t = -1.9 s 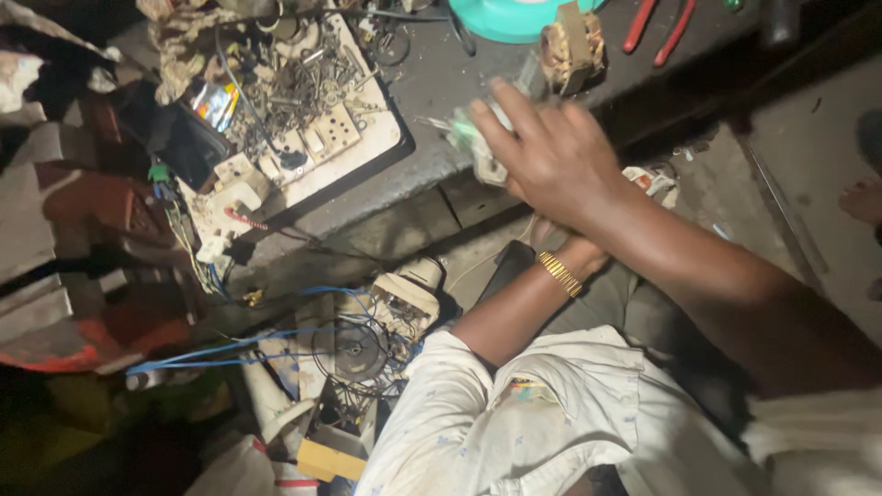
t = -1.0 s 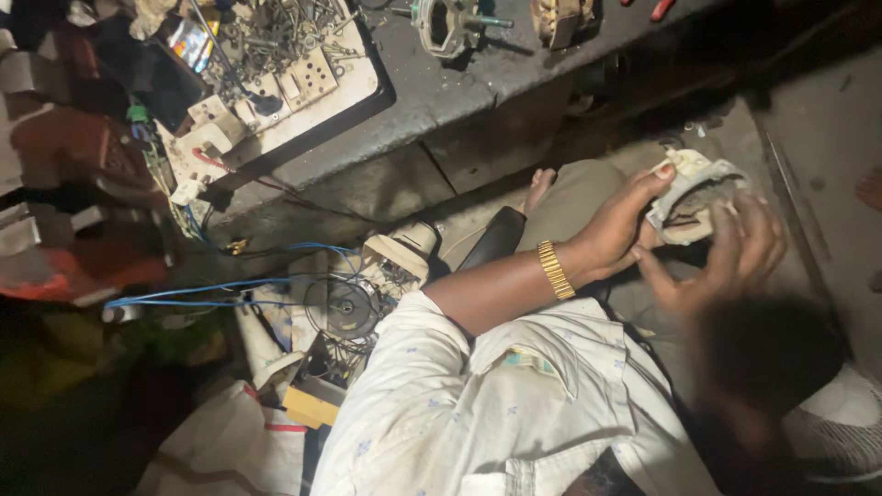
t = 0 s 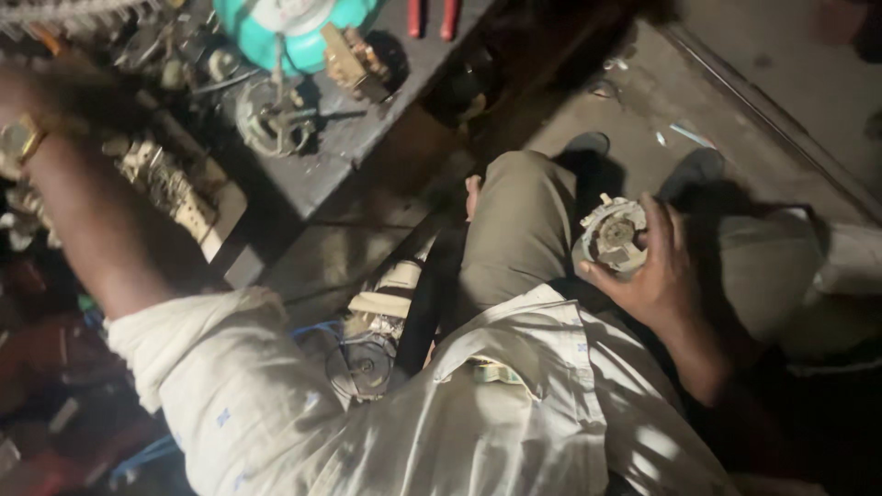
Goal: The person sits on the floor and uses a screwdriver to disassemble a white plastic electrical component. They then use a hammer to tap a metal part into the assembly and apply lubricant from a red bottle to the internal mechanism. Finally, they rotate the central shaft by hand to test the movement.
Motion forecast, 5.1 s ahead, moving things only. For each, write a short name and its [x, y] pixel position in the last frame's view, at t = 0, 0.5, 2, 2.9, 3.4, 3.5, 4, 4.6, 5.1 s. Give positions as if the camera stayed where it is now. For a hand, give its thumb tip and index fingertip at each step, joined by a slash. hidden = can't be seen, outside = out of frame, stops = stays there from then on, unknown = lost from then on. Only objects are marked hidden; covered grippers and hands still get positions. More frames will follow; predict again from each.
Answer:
round motor end cover with white gearbox: [615, 234] [641, 252] [740, 315] [705, 272] [678, 222] [679, 223] [665, 195] [693, 232] [673, 229]
orange-handled paintbrush: [52, 41] [105, 33] [653, 333] [673, 360] [670, 324] [678, 329] [659, 318] [766, 356] [775, 303]
left hand: [282, 170]/[263, 165] [246, 162]/[228, 154] [646, 246]/[647, 238] [678, 239]/[708, 245] [647, 205]/[673, 202] [650, 206]/[675, 204] [630, 186]/[655, 191] [654, 196]/[686, 218] [659, 203]/[682, 217]
right hand: [586, 263]/[648, 194] [604, 281]/[675, 212] [676, 338]/[820, 299] [657, 305]/[787, 281] [612, 328]/[637, 303] [619, 325]/[632, 305] [619, 344]/[622, 305] [684, 347]/[687, 343] [700, 290]/[716, 275]

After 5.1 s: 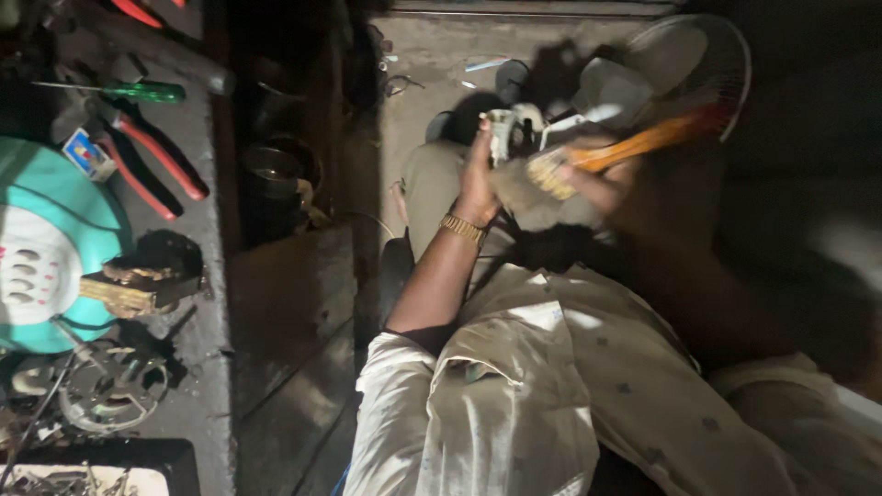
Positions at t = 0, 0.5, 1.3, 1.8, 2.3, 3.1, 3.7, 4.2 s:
round motor end cover with white gearbox: [513, 134] [507, 139] [496, 150] [502, 150] [358, 188] [357, 348] [354, 351] [349, 331]
orange-handled paintbrush: [599, 157] [574, 130] [565, 151] [571, 152] [514, 143] [365, 333] [353, 348] [341, 353]
left hand: [484, 126]/[510, 119] [473, 129]/[505, 118] [474, 138]/[499, 148] [482, 137]/[501, 152] [346, 175]/[347, 173] [336, 346]/[360, 337] [334, 356]/[361, 349] [328, 348]/[355, 336]
right hand: [566, 166]/[568, 143] [544, 138]/[557, 112] [546, 157]/[551, 133] [545, 161]/[553, 141] [488, 158]/[480, 144] [354, 340]/[340, 347] [372, 366]/[355, 376] [356, 343]/[344, 345]

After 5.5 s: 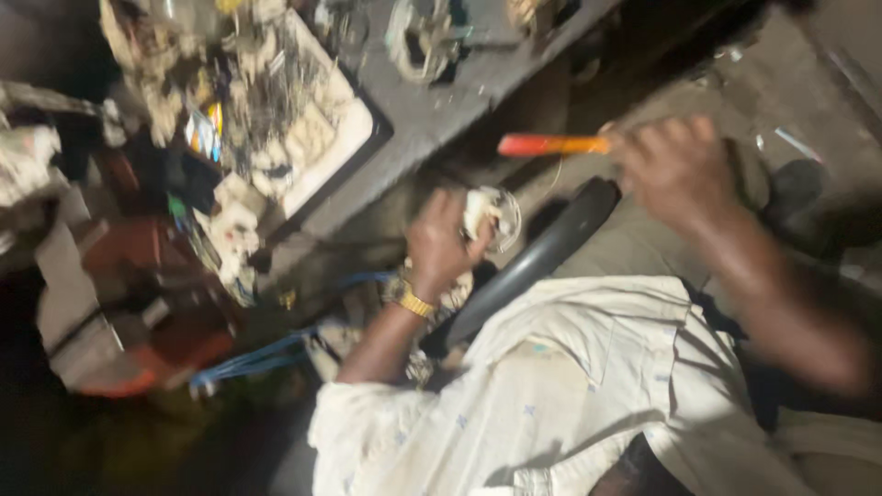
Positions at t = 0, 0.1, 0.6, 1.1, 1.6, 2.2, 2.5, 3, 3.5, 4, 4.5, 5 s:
round motor end cover with white gearbox: [491, 220] [468, 199] [466, 155] [458, 147] [454, 171] [538, 229] [528, 231] [522, 236] [527, 221] [511, 210] [433, 173] [507, 216]
orange-handled paintbrush: [586, 145] [597, 137] [587, 160] [495, 179] [529, 194] [572, 290] [517, 285] [473, 312] [563, 234] [629, 198] [626, 194] [623, 164]
left hand: [490, 222]/[467, 196] [464, 203]/[438, 173] [477, 165]/[443, 134] [471, 152]/[446, 128] [465, 179]/[438, 136] [506, 209]/[540, 201] [500, 208]/[537, 204] [492, 219]/[525, 226] [513, 212]/[535, 206] [509, 198]/[511, 187] [445, 183]/[419, 135] [503, 212]/[501, 184]
right hand: [621, 171]/[607, 128] [642, 160]/[630, 124] [622, 184]/[644, 152] [553, 180]/[559, 156] [587, 190]/[598, 163] [618, 263]/[637, 245] [563, 254]/[557, 247] [536, 281]/[523, 264] [563, 253]/[573, 241] [587, 225]/[601, 195] [613, 220]/[629, 190] [645, 184]/[659, 145]

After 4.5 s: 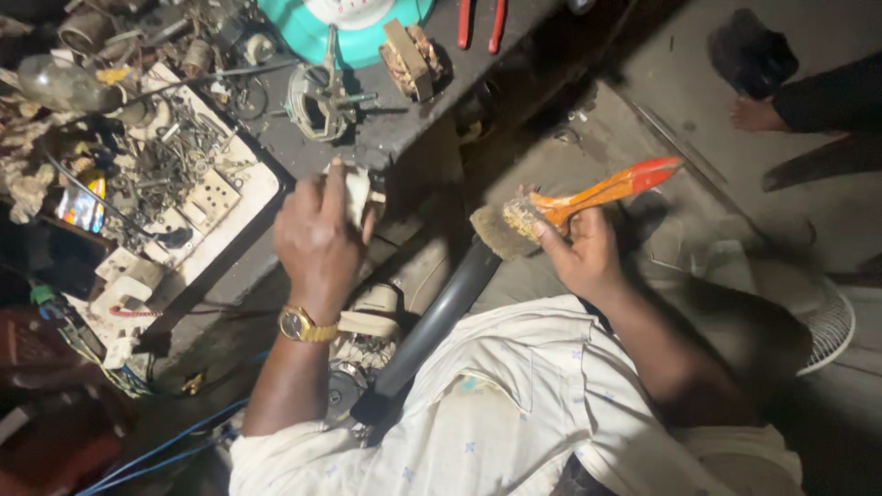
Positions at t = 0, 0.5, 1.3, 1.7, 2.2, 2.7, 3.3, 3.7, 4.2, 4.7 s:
round motor end cover with white gearbox: [358, 196] [443, 234] [532, 200] [600, 218] [652, 268] [660, 297] [681, 304] [683, 290] [672, 281] [633, 266]
orange-handled paintbrush: [565, 207] [560, 175] outside stops
left hand: [372, 204]/[338, 155] [438, 230]/[433, 201] [507, 163]/[543, 171] [593, 190]/[635, 215] [655, 234]/[691, 262] [666, 279]/[697, 288] [692, 257]/[726, 297] [693, 242]/[734, 284] [651, 295]/[704, 266] [625, 228]/[662, 253]
right hand: [539, 227]/[550, 198] [561, 190]/[568, 153] [620, 162]/[647, 116] [710, 356]/[722, 342] [664, 380]/[680, 365] [657, 397]/[676, 383] [642, 389]/[662, 372] [631, 370]/[646, 349] [632, 360]/[645, 339] [643, 362]/[654, 340]

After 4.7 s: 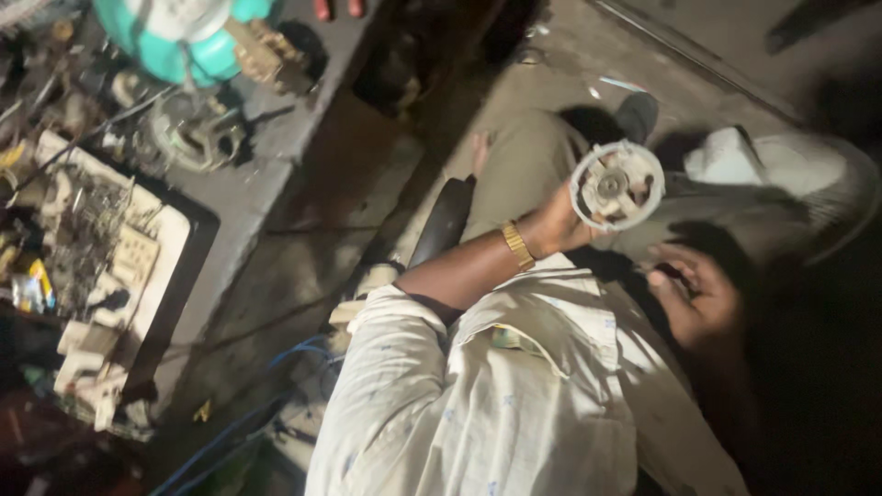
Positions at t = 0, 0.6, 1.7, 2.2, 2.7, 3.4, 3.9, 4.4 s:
round motor end cover with white gearbox: [616, 186] [613, 190] [565, 185] [575, 182] [565, 155] [565, 175] [589, 177] [547, 194]
left hand: [595, 152]/[641, 164] [592, 165]/[634, 173] [547, 170]/[577, 166] [542, 167]/[573, 164] [553, 179]/[541, 138] [542, 167]/[559, 157] [558, 160]/[583, 156] [525, 175]/[548, 175]
right hand: [655, 278]/[659, 253] [656, 255]/[661, 236] [587, 210]/[617, 155] outside unknown

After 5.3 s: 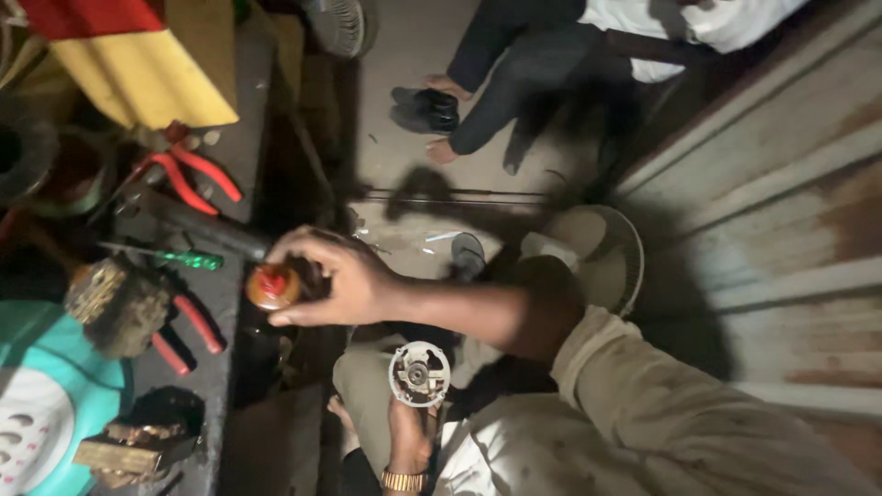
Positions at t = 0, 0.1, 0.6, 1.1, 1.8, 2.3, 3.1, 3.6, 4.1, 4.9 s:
round motor end cover with white gearbox: [419, 373] [419, 375] [413, 382] [440, 365] [464, 359] [474, 351] [467, 335] stops
oil bottle with red nozzle: [273, 285] [322, 289] [454, 287] [500, 315] [524, 287] [515, 314] [531, 338] [530, 349] [529, 352] [524, 354]
left hand: [407, 375]/[418, 363] [409, 376]/[419, 363] [395, 380]/[422, 368] [429, 361]/[450, 355] [458, 351]/[479, 349] [465, 345]/[486, 344] [452, 332]/[478, 326] stops
right hand: [282, 324]/[277, 261] [326, 324]/[325, 264] [450, 314]/[461, 274] [496, 343]/[509, 299] [510, 293]/[533, 272] [505, 327]/[525, 302] [514, 356]/[542, 328] [514, 365]/[541, 333] [514, 370]/[538, 337] [510, 375]/[533, 342]

